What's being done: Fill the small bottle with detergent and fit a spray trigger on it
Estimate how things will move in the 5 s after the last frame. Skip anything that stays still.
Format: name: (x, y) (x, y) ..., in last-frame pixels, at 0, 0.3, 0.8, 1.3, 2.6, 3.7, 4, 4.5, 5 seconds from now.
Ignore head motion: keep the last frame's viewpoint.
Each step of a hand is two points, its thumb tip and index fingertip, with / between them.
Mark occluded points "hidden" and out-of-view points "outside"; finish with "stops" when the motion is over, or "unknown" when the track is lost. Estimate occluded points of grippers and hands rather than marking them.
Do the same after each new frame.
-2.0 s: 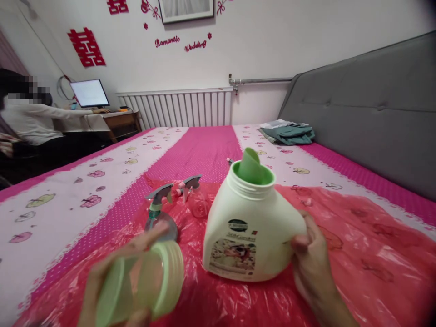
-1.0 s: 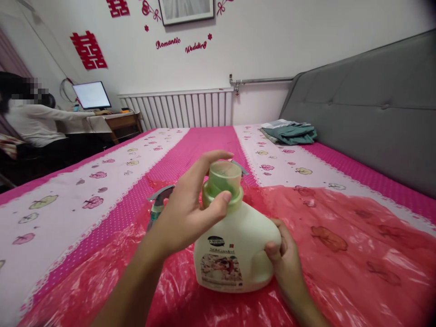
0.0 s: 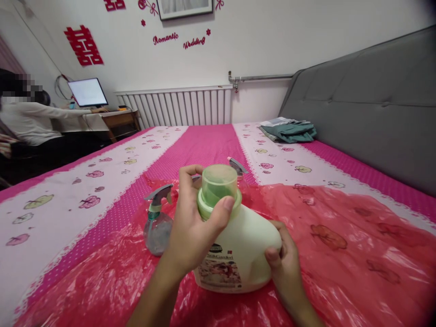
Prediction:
left hand: (235, 192)/(211, 177) (225, 191)/(224, 187) (227, 188)/(233, 176) (257, 211)/(216, 178) (249, 214)/(223, 174) (234, 208)/(222, 192) (242, 208)/(216, 188) (242, 204)/(210, 189) (232, 204)/(215, 181)

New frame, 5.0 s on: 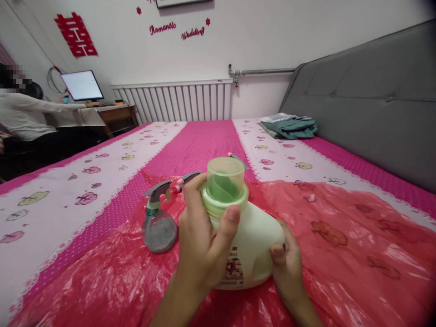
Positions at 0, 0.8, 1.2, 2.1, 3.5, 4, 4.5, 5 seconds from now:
left hand: (234, 201)/(215, 177) (229, 202)/(221, 187) (237, 210)/(216, 180) (213, 204)/(211, 179) (249, 215)/(204, 177) (244, 209)/(211, 178) (244, 211)/(207, 174) (243, 213)/(214, 182)

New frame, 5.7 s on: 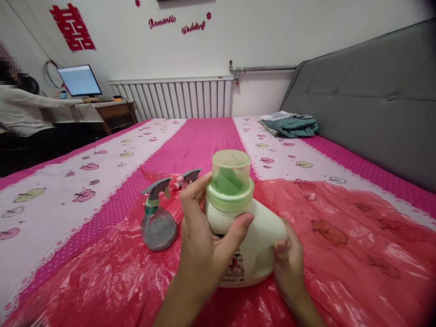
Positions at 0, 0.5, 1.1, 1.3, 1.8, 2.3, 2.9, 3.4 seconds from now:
white detergent jug: (244, 244) (244, 244) (243, 244) (242, 244) (243, 244) (242, 243) (253, 249) (242, 252)
translucent green jug cap: (230, 179) (231, 180) (230, 184) (230, 186) (230, 185) (230, 183) (233, 183) (227, 190)
left hand: (244, 211)/(210, 175) (240, 211)/(213, 186) (231, 213)/(225, 177) (213, 203)/(218, 173) (237, 209)/(216, 180) (230, 203)/(232, 187) (276, 193)/(230, 151) (259, 210)/(249, 168)
right hand: (274, 241)/(263, 228) (276, 242)/(264, 228) (276, 244)/(264, 229) (277, 246)/(264, 231) (277, 246)/(265, 230) (277, 245)/(264, 227) (277, 244)/(264, 227) (279, 255)/(266, 233)

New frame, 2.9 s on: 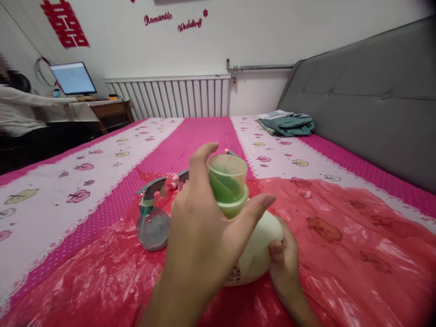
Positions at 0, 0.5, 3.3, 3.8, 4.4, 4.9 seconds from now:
white detergent jug: (249, 247) (238, 251) hidden hidden (309, 193) (309, 193)
translucent green jug cap: (228, 183) (221, 189) hidden hidden (328, 140) (328, 140)
small grey-green bottle: (153, 228) (153, 228) (157, 230) (157, 229) (158, 230) (152, 246)
grey spray head with green trigger: (151, 188) (151, 188) (154, 191) (156, 192) (157, 194) (159, 209)
left hand: (269, 192)/(224, 150) (252, 209)/(241, 167) (159, 225)/(144, 212) (159, 225)/(145, 211) (157, 227)/(145, 212) (152, 246)/(142, 225)
right hand: (272, 242)/(260, 225) (273, 253)/(261, 232) unknown

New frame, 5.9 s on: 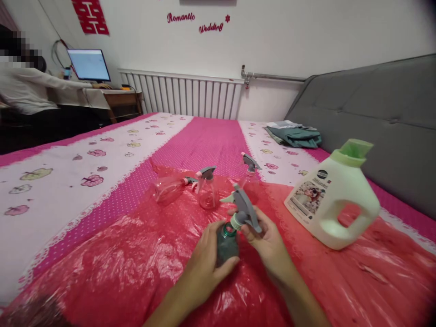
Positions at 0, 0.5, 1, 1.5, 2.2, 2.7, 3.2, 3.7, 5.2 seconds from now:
grey spray head with green trigger: (245, 208) (244, 214) (239, 208) (234, 214) (241, 218) (239, 215) (243, 213) (240, 213) (246, 215)
left hand: (234, 256)/(228, 224) (235, 272)/(229, 224) stops
right hand: (239, 222)/(234, 212) (231, 233)/(233, 218) (235, 221)/(227, 213) (227, 231)/(225, 221) (226, 227)/(236, 229) (235, 229)/(231, 222) (238, 227)/(232, 221) (233, 226)/(231, 215) (239, 225)/(242, 227)

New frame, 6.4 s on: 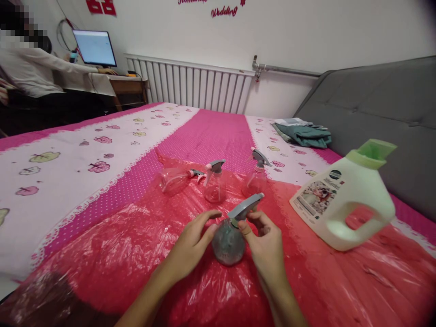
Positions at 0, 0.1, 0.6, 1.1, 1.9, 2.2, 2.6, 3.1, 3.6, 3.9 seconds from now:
small grey-green bottle: (228, 243) (229, 243) (233, 247) (232, 245) (232, 247) (238, 248) stops
grey spray head with green trigger: (245, 208) (245, 208) (242, 212) (243, 214) (246, 224) (248, 225) (248, 222) (246, 224) (241, 224) (241, 223)
left hand: (218, 225)/(222, 215) (224, 226)/(225, 212) (240, 222)/(241, 217) (239, 220)/(237, 212) (239, 222)/(245, 214) (248, 228)/(243, 233) (243, 222)/(243, 232) (240, 220)/(245, 221) (240, 227)/(236, 206) (247, 231)/(243, 221)
right hand: (237, 217)/(241, 219) (236, 218)/(241, 219) (236, 226)/(244, 224) (226, 240)/(236, 222) (229, 247)/(236, 231) (230, 244)/(235, 232) (230, 245)/(234, 231) (230, 247)/(236, 231) (228, 247)/(236, 228) (229, 246)/(236, 228)

